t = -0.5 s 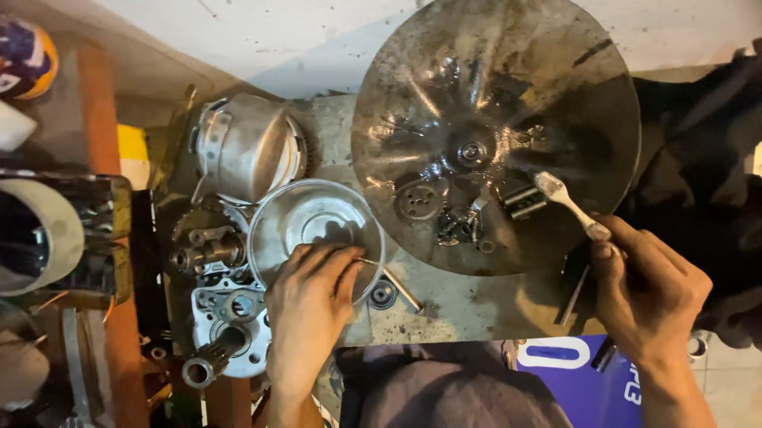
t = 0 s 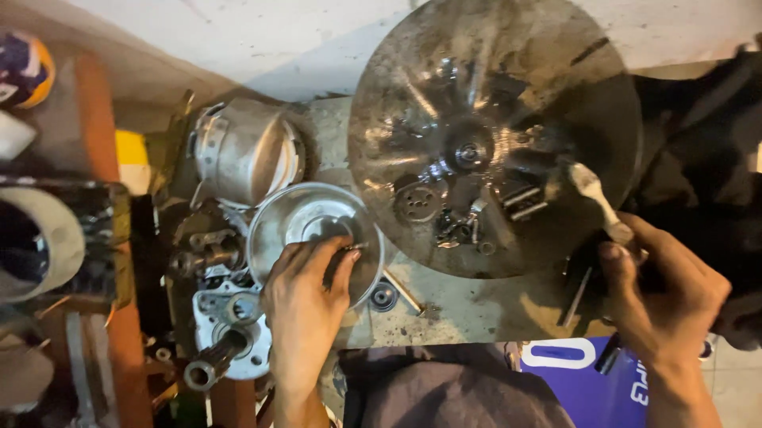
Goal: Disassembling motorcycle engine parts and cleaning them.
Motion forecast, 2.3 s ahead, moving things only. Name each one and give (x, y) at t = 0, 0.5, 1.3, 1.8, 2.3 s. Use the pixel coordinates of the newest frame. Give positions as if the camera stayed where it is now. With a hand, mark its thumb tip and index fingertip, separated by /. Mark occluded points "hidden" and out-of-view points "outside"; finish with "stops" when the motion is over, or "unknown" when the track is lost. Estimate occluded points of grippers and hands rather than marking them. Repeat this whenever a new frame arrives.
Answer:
white toothbrush: (604, 207) (761, 251) (696, 257) outside hidden
black cloth: (700, 184) (700, 184) (700, 184) (701, 232) (707, 212)
small metal bolt: (356, 246) (415, 295) hidden hidden hidden
left hand: (354, 253)/(343, 239) (419, 298)/(417, 276) (585, 331)/(577, 312) (575, 302)/(549, 288) (493, 322)/(481, 312)
right hand: (618, 237)/(625, 221) (746, 271)/(745, 275) (714, 286)/(739, 274) outside unknown

